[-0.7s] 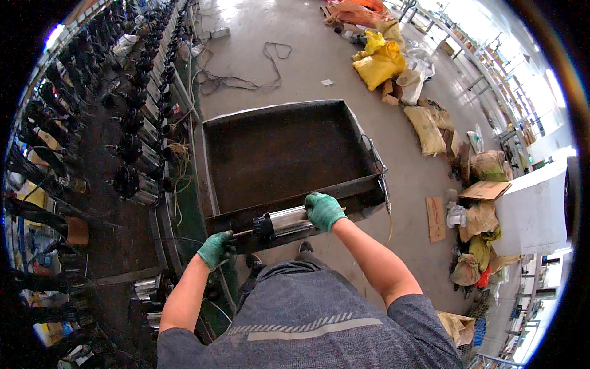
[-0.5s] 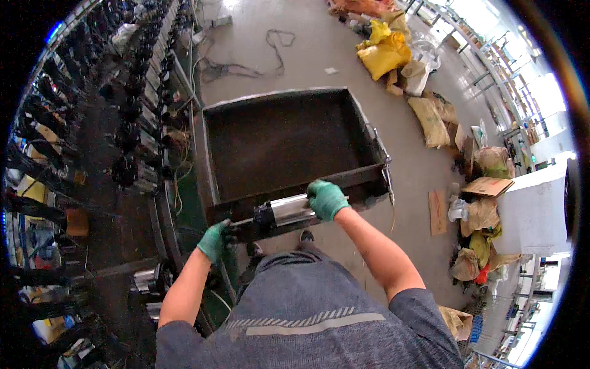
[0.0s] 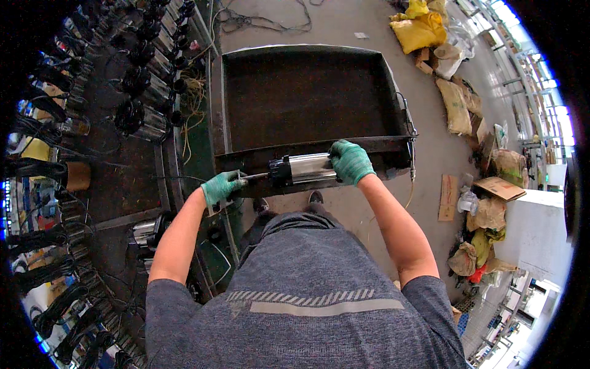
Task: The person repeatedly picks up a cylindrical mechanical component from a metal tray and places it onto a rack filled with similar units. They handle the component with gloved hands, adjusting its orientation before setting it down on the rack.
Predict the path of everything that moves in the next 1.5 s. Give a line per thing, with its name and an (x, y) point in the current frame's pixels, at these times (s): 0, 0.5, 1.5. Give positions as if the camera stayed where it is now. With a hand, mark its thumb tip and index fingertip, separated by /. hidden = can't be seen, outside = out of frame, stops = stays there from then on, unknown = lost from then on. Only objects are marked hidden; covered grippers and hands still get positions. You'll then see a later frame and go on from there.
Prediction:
left hand: (246, 184)/(247, 179) (240, 187)/(240, 173) (231, 184)/(216, 167)
right hand: (332, 158)/(334, 154) (331, 157)/(329, 155) (362, 143)/(363, 137)

